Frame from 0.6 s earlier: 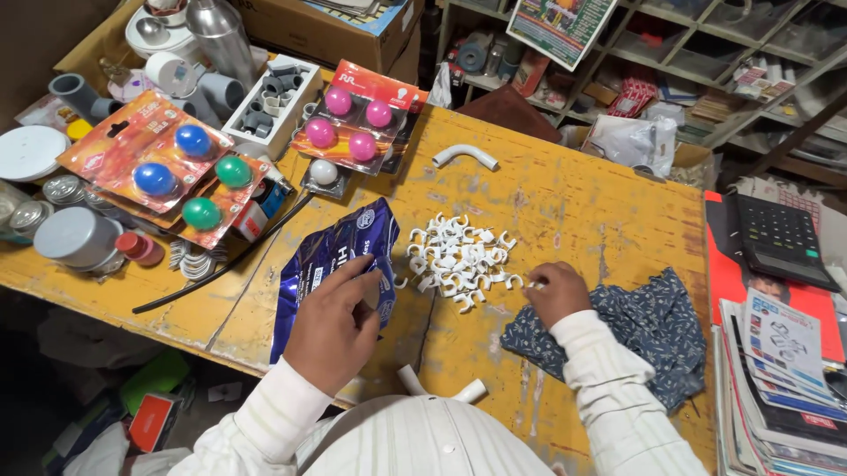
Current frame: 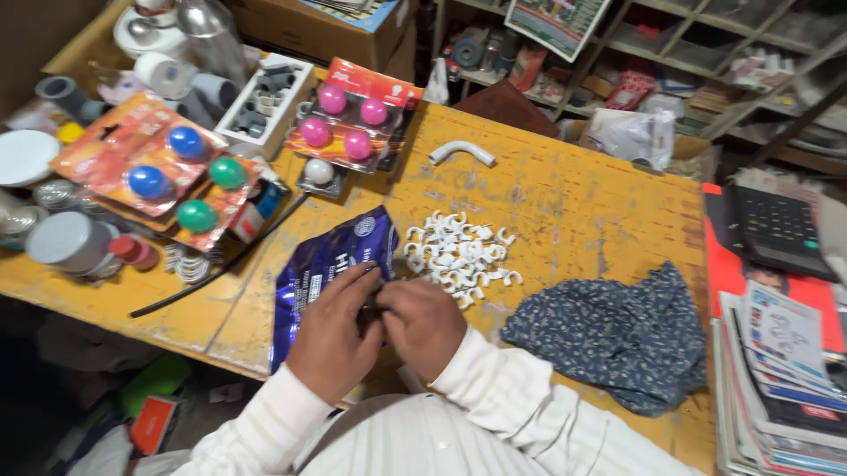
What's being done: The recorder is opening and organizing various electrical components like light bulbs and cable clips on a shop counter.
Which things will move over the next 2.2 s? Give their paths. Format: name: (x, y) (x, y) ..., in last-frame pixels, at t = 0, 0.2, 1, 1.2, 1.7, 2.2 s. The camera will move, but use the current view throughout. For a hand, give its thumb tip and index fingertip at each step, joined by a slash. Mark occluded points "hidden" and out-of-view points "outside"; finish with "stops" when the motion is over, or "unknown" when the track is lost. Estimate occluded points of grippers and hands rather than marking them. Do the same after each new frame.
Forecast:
white cable clip: (511, 276) (496, 278) (422, 286) hidden hidden hidden
left hand: (373, 318)/(375, 272) (364, 318)/(368, 270) (370, 319)/(372, 257) (375, 319)/(374, 259) (355, 321)/(359, 258) (359, 317)/(363, 255)
right hand: (387, 315)/(382, 300) (455, 282)/(451, 274) (441, 287)/(440, 280) (387, 303)/(389, 293) (480, 284)/(481, 277) (429, 281)/(421, 271)

